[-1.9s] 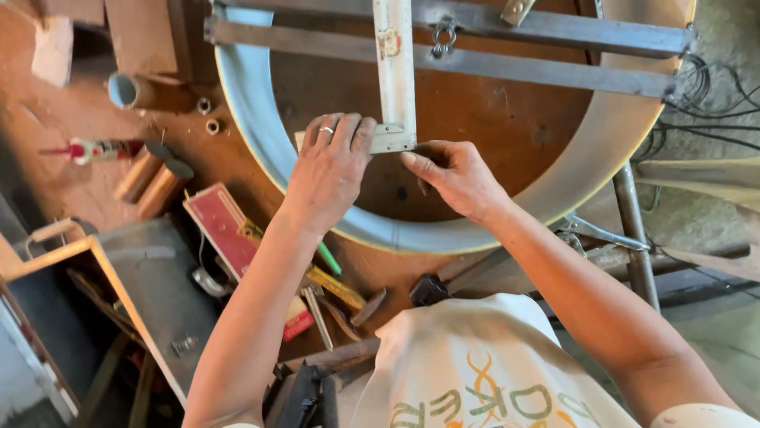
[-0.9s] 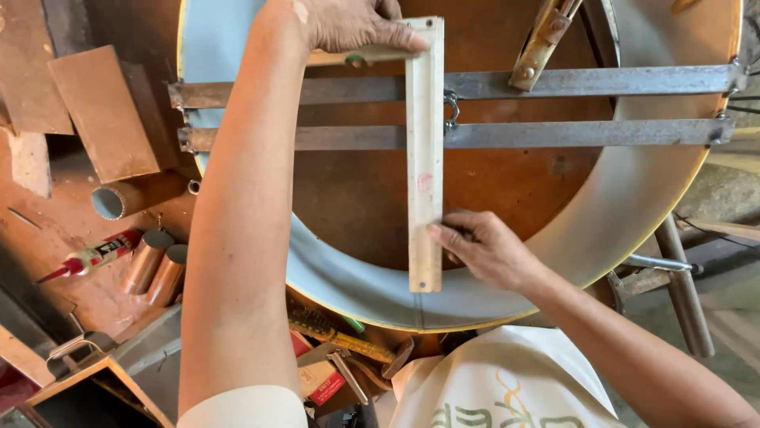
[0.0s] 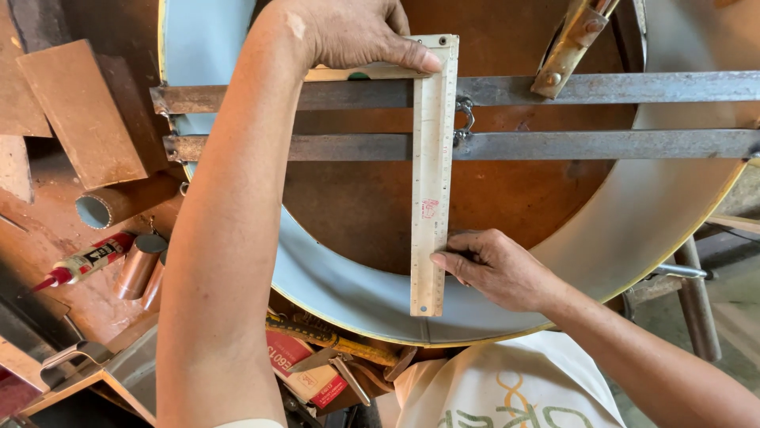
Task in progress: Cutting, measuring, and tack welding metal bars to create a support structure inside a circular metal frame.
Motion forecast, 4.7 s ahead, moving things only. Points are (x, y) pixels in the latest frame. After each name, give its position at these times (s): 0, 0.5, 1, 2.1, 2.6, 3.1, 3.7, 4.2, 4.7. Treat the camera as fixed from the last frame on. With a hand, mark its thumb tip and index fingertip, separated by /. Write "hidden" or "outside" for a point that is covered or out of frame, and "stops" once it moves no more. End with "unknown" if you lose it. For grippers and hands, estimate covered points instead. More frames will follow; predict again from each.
metal try square: (432, 155) (430, 155) (430, 150) (424, 148) (427, 148) (424, 146) (422, 145) (417, 138) (411, 166)
small white chalk piece: hidden hidden hidden (441, 59) (445, 62) (438, 59) (439, 114) (433, 129) (465, 294)
left hand: (438, 76)/(396, 55) (434, 75)/(394, 56) (433, 69)/(397, 51) (423, 56)/(383, 38) (423, 59)/(384, 40) (421, 55)/(383, 39) (418, 52)/(383, 38) (413, 48)/(384, 42) unknown
right hand: (435, 260)/(444, 276) (434, 259)/(445, 276) (469, 241)/(458, 231) (448, 58)/(452, 46) (452, 61)/(456, 51) (446, 59)/(451, 49) (448, 108)/(455, 104) (440, 139)/(441, 128) (471, 298)/(477, 290)

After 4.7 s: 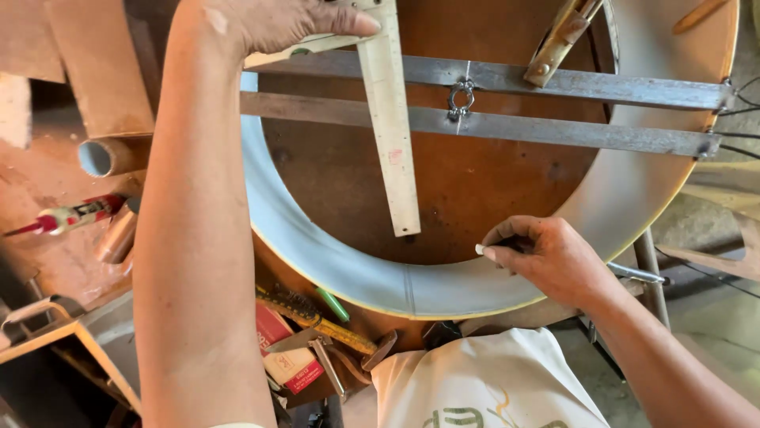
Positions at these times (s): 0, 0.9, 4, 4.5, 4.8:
metal try square: (458, 110) (435, 156) (447, 127) outside outside
small white chalk piece: (480, 250) hidden (459, 268) (429, 382) (382, 354)
right hand: (487, 252)/(491, 249) (501, 167)/(497, 159) (465, 273)/(466, 256) (432, 397)/(434, 386) (391, 374)/(396, 352)

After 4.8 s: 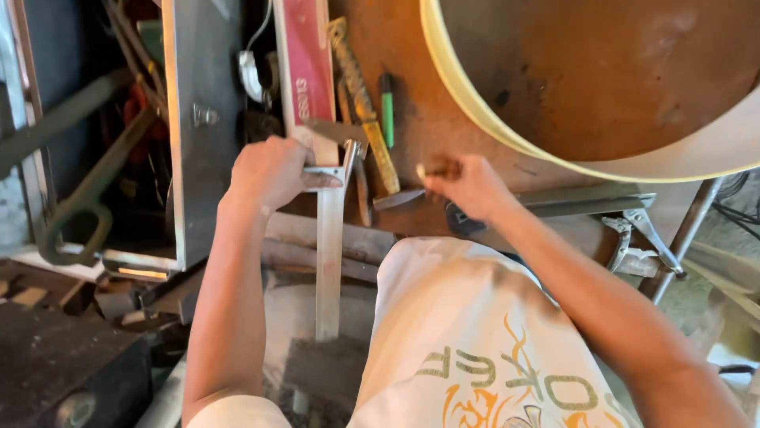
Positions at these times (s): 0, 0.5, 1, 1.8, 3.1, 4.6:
metal try square: (329, 232) (324, 177) (316, 137) stops
small white chalk piece: (422, 171) (407, 97) stops
black tape measure: (463, 219) (463, 219) (475, 234) (374, 235) (412, 269) (407, 246)
left hand: (338, 187)/(306, 174) (301, 129)/(287, 104) (485, 263)/(493, 226) (390, 229)/(378, 210) (425, 265)/(410, 261) (404, 227)/(402, 233)
right hand: (430, 184)/(435, 176) (539, 298)/(546, 281) (591, 286)/(599, 276) (477, 288)/(481, 254) (436, 304)/(443, 293) (427, 257)/(433, 255)

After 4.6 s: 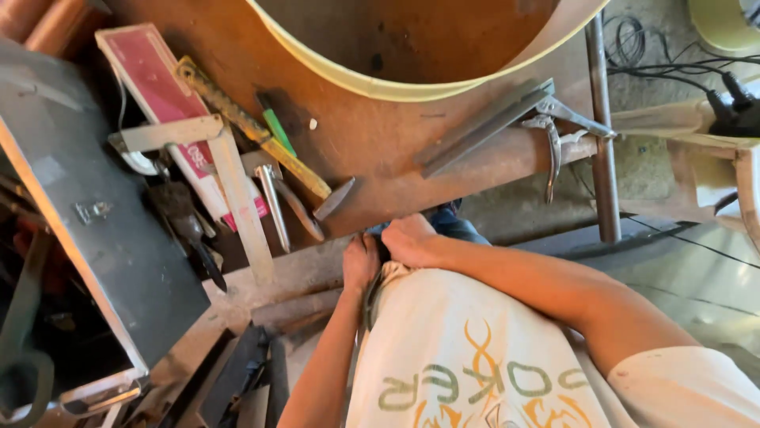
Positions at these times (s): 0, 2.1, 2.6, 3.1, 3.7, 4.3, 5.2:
metal try square: (232, 178) (232, 178) (163, 188) (114, 265) (37, 384) stops
black tape measure: (375, 246) (352, 263) stops
welding electrode holder: hidden hidden (633, 27) (585, 72) (533, 146) (522, 163) (528, 154)
yellow-handled hammer: (271, 145) (271, 145) (271, 145) (271, 145) (271, 145) (286, 111) hidden
small square with chrome handle: (271, 196) (271, 196) (271, 196) (271, 196) (254, 178) (312, 137) (26, 341)
left hand: (365, 230)/(367, 236) (256, 222)/(230, 233) (193, 195)/(164, 201) unknown

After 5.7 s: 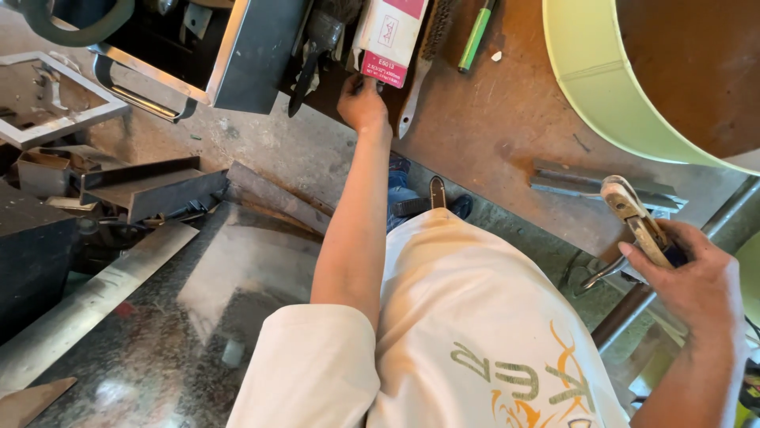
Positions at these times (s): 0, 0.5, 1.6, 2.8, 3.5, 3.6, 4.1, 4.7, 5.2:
welding electrode holder: (642, 224) (633, 213) (683, 226) (678, 229) (699, 246) outside outside (626, 380) (603, 372)
welding rod: (360, 81) (292, 109) (479, 179) (581, 47) (554, 81) (538, 101) (635, 259) (691, 349) (691, 333)
locking pliers: (610, 271) (610, 271) (610, 271) (610, 271) (610, 271) (610, 271) (610, 271) (610, 271) (692, 308)
left hand: (368, 68)/(365, 70) (218, 177)/(218, 175) (587, 205)/(582, 201) (677, 141)/(674, 145) (718, 187)/(753, 177) (726, 238)/outside (556, 238)/(570, 214) (594, 279)/(636, 298) (591, 288)/(608, 314)
right hand: (626, 249)/(656, 228) (618, 239)/(646, 213) (660, 240)/(699, 240) (655, 228)/(643, 216) (693, 250)/(673, 240) (734, 278)/(720, 273) outside (628, 370)/(618, 368) (612, 364)/(599, 361)

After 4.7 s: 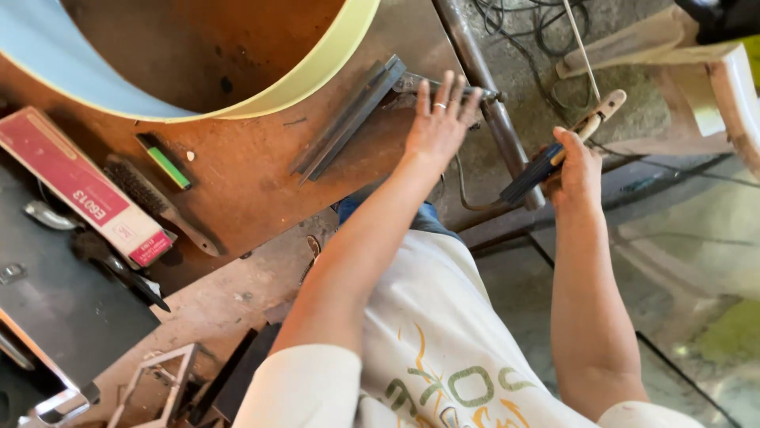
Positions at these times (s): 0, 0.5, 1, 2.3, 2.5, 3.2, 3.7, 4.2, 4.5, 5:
metal try square: outside outside outside outside outside outside outside outside outside (492, 127)
welding electrode holder: (565, 145) (552, 152) (516, 142) (430, 117) (430, 112) (377, 122) (423, 133) stops
welding rod: (579, 45) (581, 24) (526, 16) hidden hidden hidden hidden hidden hidden hidden
locking pliers: (427, 90) (416, 97) (414, 92) outside outside outside outside outside stops
left hand: (428, 122)/(475, 85) (449, 122)/(493, 116) (463, 99)/(471, 78) (25, 369)/(5, 339) (188, 268)/(174, 263) outside (60, 293)/(50, 299) outside (84, 337)/(84, 313) (205, 190)/(189, 188)
right hand: (561, 132)/(560, 138) (563, 137)/(557, 145) (534, 129)/(537, 138) (491, 71)/(541, 72) (487, 70)/(539, 65) (459, 51)/(492, 69) (553, 94)/(580, 111) (522, 77)/(548, 75) (244, 259)/(176, 168) (523, 192)/(540, 185)

